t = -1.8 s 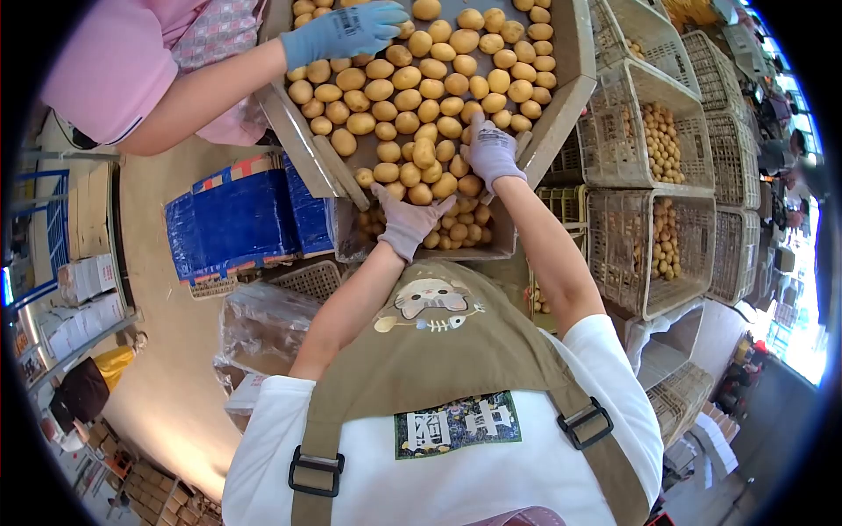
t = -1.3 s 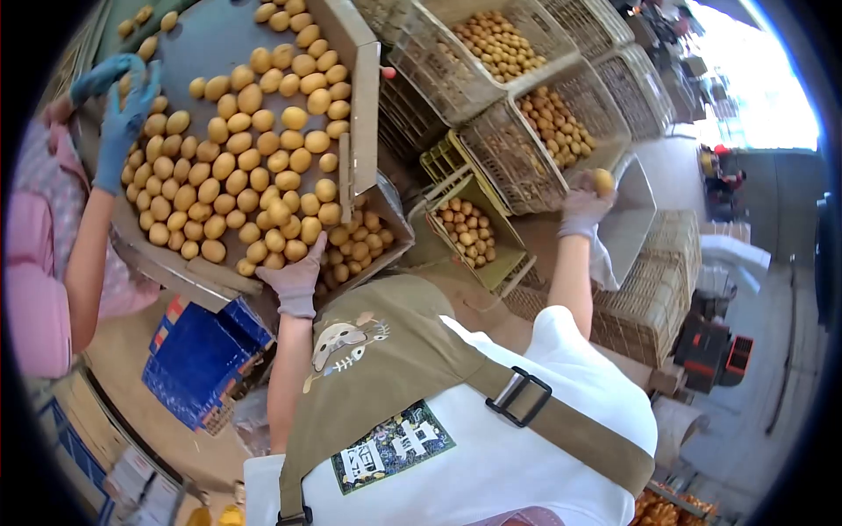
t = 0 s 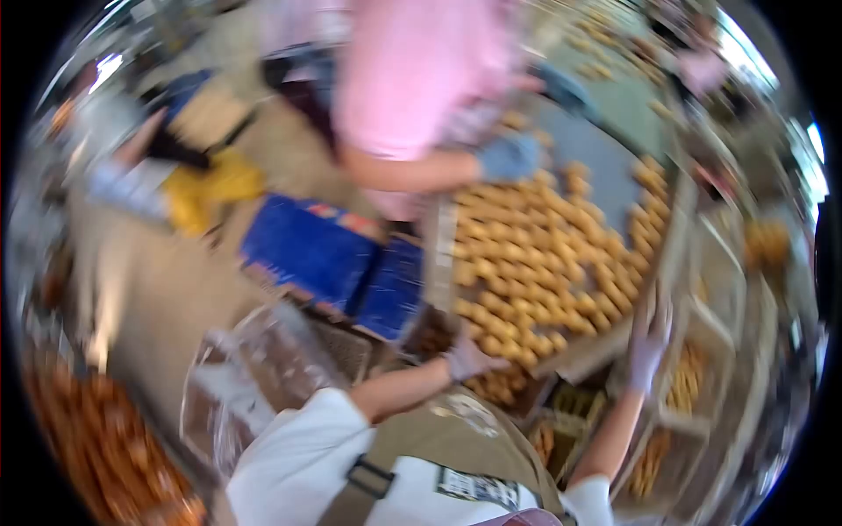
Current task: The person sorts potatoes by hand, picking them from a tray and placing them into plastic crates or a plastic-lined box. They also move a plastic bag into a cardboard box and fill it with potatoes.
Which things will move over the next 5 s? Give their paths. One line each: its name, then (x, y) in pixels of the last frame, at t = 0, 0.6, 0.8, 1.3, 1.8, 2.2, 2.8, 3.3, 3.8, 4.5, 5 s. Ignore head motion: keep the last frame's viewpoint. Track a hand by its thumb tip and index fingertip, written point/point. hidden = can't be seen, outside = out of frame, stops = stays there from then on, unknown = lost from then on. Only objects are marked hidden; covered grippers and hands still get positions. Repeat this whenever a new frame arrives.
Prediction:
left hand: (508, 346)/(476, 318) (459, 316)/(491, 327) (478, 328)/(495, 320) (491, 354)/(493, 342) (477, 320)/(485, 325) (464, 308)/(491, 320) (469, 312)/(483, 320) (460, 309)/(484, 324) (459, 309)/(482, 323) (463, 309)/(488, 318) (475, 321)/(479, 327)
right hand: (647, 312)/(662, 291) (550, 354)/(555, 341) (541, 361)/(545, 347) (519, 363)/(526, 347) (533, 335)/(540, 321) (508, 350)/(517, 320) (517, 322)/(531, 296) (498, 359)/(506, 324) (518, 344)/(523, 322) (582, 322)/(590, 306) (522, 350)/(531, 332)

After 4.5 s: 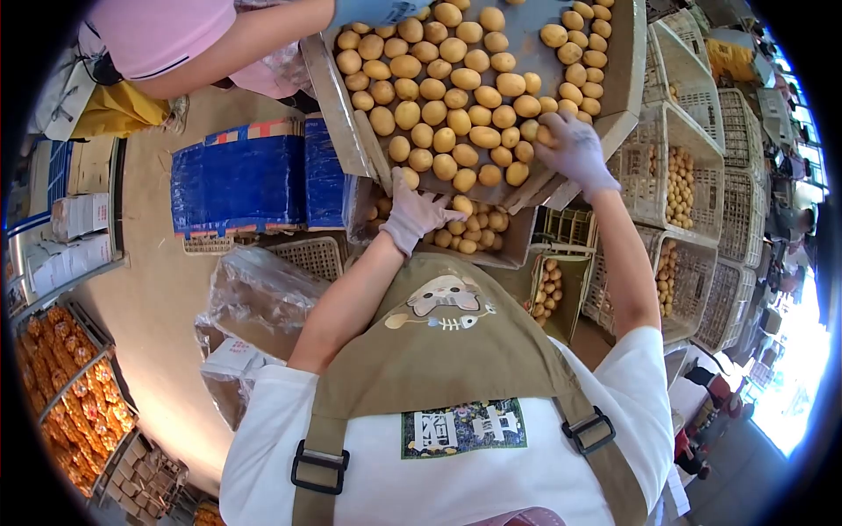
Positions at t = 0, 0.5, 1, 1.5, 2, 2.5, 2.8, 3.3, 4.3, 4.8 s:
left hand: (396, 164)/(433, 164) (417, 173)/(427, 177) (405, 165)/(432, 171) (396, 164)/(431, 172) (399, 162)/(429, 169) (396, 162)/(434, 166) (396, 160)/(437, 166) (407, 162)/(455, 167) (408, 165)/(456, 177) (414, 160)/(460, 162)
right hand: (550, 139)/(554, 117) (484, 190)/(488, 165) (471, 163)/(475, 142) (472, 181)/(470, 149) (458, 164)/(459, 144) (452, 178)/(449, 142) (452, 177)/(449, 143) (510, 89)/(507, 60) (532, 95)/(550, 60) (744, 89)/(769, 90)

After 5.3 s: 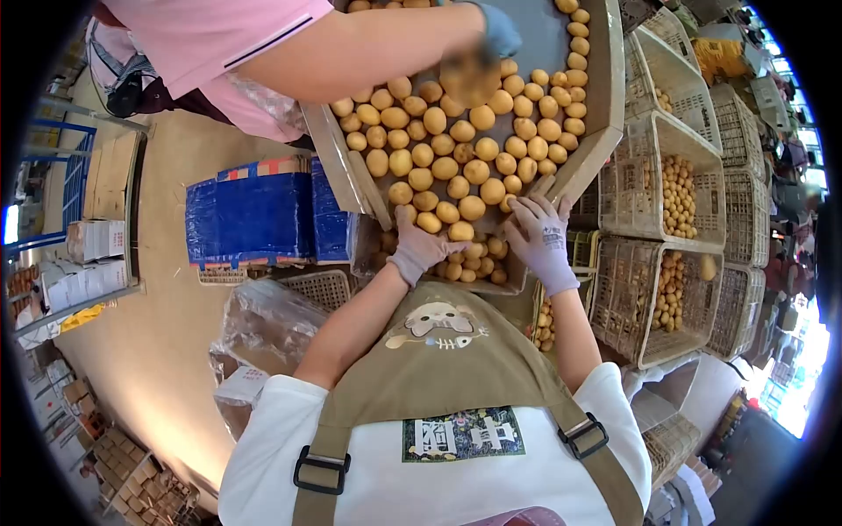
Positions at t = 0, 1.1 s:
right hand: (511, 224)/(515, 203) (413, 146)/(408, 129)

